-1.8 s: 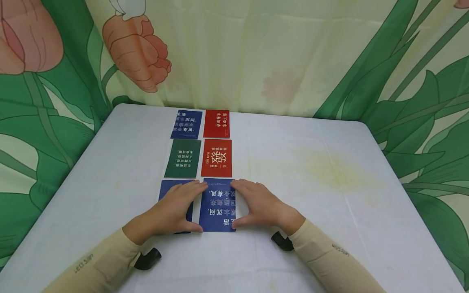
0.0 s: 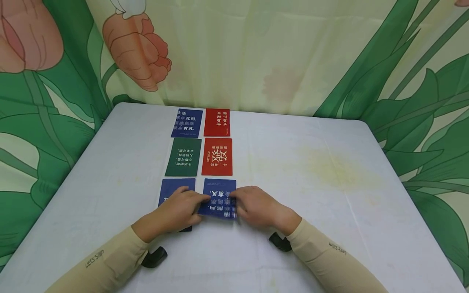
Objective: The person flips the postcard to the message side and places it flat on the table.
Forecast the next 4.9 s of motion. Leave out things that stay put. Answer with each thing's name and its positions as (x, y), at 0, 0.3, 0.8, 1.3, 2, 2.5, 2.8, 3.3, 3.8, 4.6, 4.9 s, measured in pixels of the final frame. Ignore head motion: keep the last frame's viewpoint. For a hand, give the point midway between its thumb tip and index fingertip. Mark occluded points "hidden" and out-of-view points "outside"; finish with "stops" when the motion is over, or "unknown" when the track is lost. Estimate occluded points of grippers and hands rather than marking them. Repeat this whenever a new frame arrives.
blue postcard with four lines of large text: (218, 199) (219, 199) (216, 194) (215, 184) (216, 189) (215, 194) (215, 198) (214, 204) stops
left hand: (207, 208) (207, 208) (205, 196) (197, 183) (202, 190) (203, 194) (204, 197) (203, 203) (204, 202) (204, 201) (202, 188)
right hand: (236, 200) (237, 202) (234, 197) (237, 188) (233, 188) (230, 191) (230, 196) (230, 201) (230, 200) (229, 197) (231, 187)

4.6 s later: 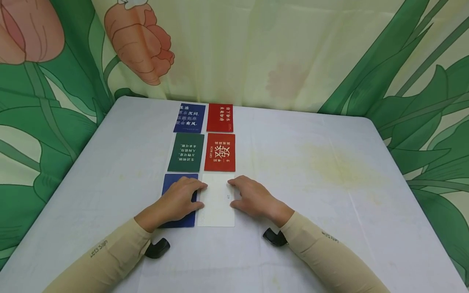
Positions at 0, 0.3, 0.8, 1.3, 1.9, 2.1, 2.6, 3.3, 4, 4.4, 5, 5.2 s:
red postcard with large 發 character: (220, 151) (220, 151) (220, 151) (220, 152) (220, 151) (221, 149) (220, 150) (219, 142) (220, 141) (220, 145) (219, 150) (219, 151)
left hand: (207, 197) (205, 185) (209, 155) (214, 157) (214, 159) (213, 156) (210, 152) (206, 139) (208, 138) (211, 143) (211, 149) (211, 150)
right hand: (232, 193) (234, 184) (241, 155) (232, 158) (233, 157) (232, 157) (236, 154) (238, 144) (238, 139) (235, 143) (233, 148) (234, 149)

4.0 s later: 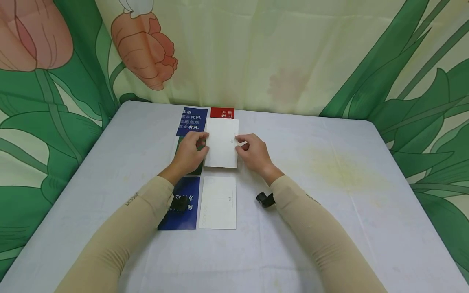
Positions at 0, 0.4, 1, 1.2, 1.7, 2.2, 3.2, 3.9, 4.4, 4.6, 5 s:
red postcard with large 發 character: (221, 143) (221, 148) (221, 153) (221, 153) (220, 155) stops
left hand: (210, 141) (212, 146) (213, 152) (213, 153) (212, 156) (212, 155) (212, 137) (215, 128) (216, 129) stops
right hand: (239, 142) (236, 146) (235, 151) (235, 152) (233, 155) (233, 155) (239, 141) (234, 126) (232, 130) stops

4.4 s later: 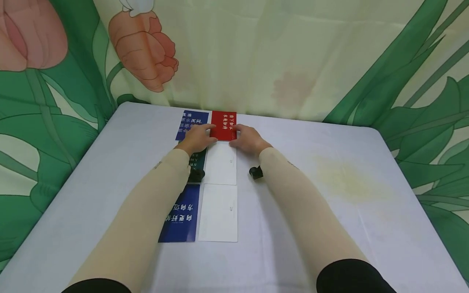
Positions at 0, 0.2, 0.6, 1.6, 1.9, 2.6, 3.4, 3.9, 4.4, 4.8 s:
left hand: (218, 133) (218, 136) (217, 136) (218, 130) (215, 127) (212, 125) (216, 121) (216, 125) (217, 130) (217, 130)
right hand: (234, 135) (233, 136) (233, 136) (235, 132) (236, 128) (238, 124) (239, 120) (237, 123) (237, 128) (237, 131)

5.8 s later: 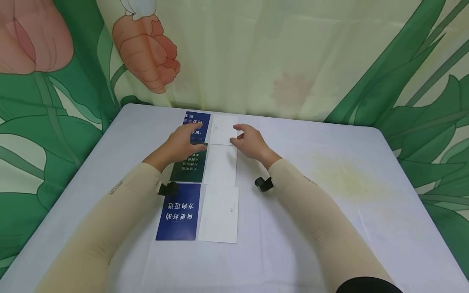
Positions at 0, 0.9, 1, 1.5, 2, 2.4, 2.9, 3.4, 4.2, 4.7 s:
blue postcard with two lines of text: (179, 212) (179, 212) (179, 212) (177, 210) (177, 205) (178, 203) (173, 195) (176, 192) (178, 203) (178, 204)
left hand: (204, 137) (174, 210) (173, 217) (172, 224) (169, 215) (163, 209) (157, 203) (155, 191) (165, 198) (167, 201)
right hand: (234, 133) (196, 208) (193, 216) (190, 226) (192, 211) (192, 208) (191, 194) (193, 193) (195, 197) (196, 200)

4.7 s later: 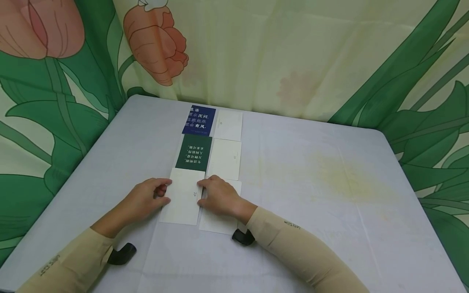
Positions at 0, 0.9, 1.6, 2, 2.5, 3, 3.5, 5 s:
left hand: (171, 192) (171, 194) (170, 197) (169, 198) (170, 198) (170, 198) (169, 189) (187, 160)
right hand: (200, 193) (197, 197) (195, 202) (196, 202) (197, 203) (197, 206) (200, 190) (202, 160)

